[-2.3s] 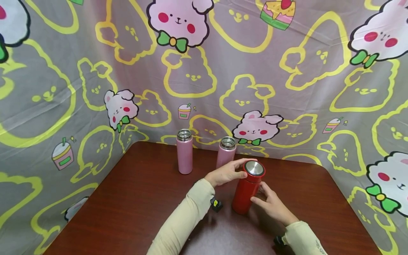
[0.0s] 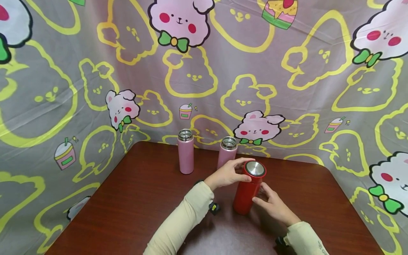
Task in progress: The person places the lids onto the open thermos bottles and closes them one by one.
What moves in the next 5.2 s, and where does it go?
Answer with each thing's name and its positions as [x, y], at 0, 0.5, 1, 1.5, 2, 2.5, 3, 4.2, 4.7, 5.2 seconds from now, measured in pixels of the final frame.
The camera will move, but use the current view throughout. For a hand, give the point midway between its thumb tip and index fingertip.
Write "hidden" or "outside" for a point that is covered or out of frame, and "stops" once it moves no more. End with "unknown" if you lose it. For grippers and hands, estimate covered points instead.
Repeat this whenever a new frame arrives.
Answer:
red thermos bottle: [245, 195] [245, 195] [245, 195] [245, 195] [245, 196] [245, 195] [245, 195] [244, 195] [245, 194] [261, 195]
red lid with steel top: [254, 170] [254, 170] [254, 171] [254, 171] [254, 171] [254, 171] [254, 171] [254, 171] [254, 170] [270, 169]
left hand: [254, 170] [253, 169] [253, 168] [252, 171] [253, 172] [253, 171] [252, 170] [252, 170] [249, 170] [237, 177]
right hand: [252, 191] [252, 190] [252, 190] [252, 191] [252, 191] [252, 191] [252, 190] [249, 189] [247, 190] [263, 190]

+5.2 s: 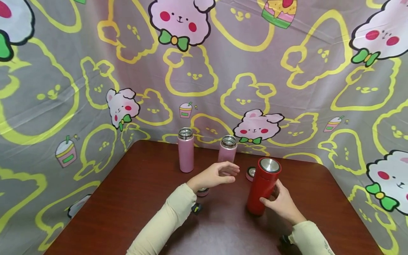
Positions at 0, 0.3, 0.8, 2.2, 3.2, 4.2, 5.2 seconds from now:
red thermos bottle: [261, 193] [276, 192] [296, 184] [300, 176] stops
red lid with steel top: [269, 167] [288, 167] [309, 161] [312, 156] stops
pink thermos bottle: [227, 155] [227, 155] [227, 155] [227, 155] [227, 155] [226, 157] [230, 165]
pink thermos lid: [202, 191] [202, 191] [202, 191] [202, 191] [202, 191] [206, 183] [207, 185]
left hand: [237, 175] [222, 180] [203, 178] [198, 179] [207, 181] [207, 186] [209, 186]
right hand: [262, 188] [278, 188] [298, 181] [306, 177] [243, 171] [226, 157] [229, 164]

